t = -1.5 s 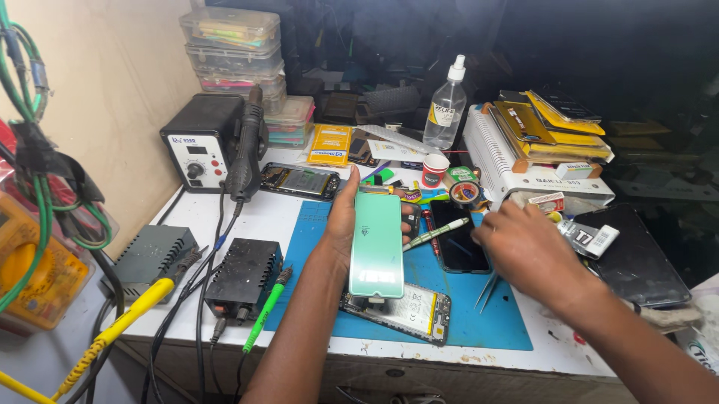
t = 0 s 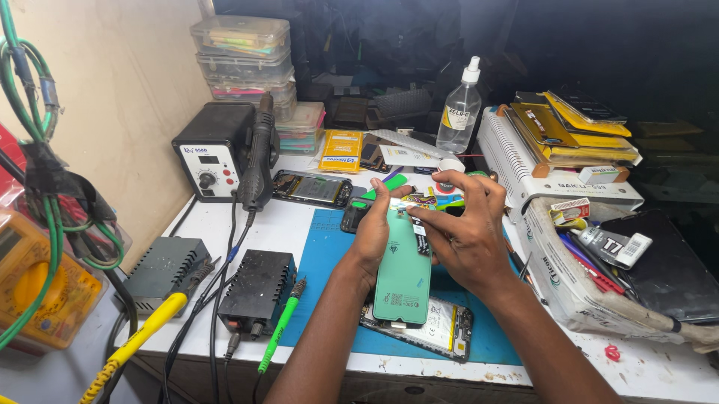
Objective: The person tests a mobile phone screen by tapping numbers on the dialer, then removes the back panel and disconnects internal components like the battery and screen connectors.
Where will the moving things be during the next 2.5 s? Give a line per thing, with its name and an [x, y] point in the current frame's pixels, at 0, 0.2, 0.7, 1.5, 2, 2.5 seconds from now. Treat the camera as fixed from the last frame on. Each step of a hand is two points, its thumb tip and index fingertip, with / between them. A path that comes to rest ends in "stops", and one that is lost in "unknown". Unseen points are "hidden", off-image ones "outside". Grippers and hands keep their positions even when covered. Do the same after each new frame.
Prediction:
mint green phone screen panel: [403, 264] [403, 264] [405, 266] [399, 285] [452, 190] [366, 185]
left hand: [373, 179]/[416, 187] [373, 180]/[415, 186] [380, 178]/[414, 185] [416, 204]/[443, 229] [302, 177]/[358, 192] [263, 195]/[317, 205]
right hand: [420, 226]/[410, 213] [420, 228]/[410, 215] [418, 230]/[409, 218] [429, 223]/[424, 245] [500, 190]/[484, 194] [402, 190]/[397, 194]

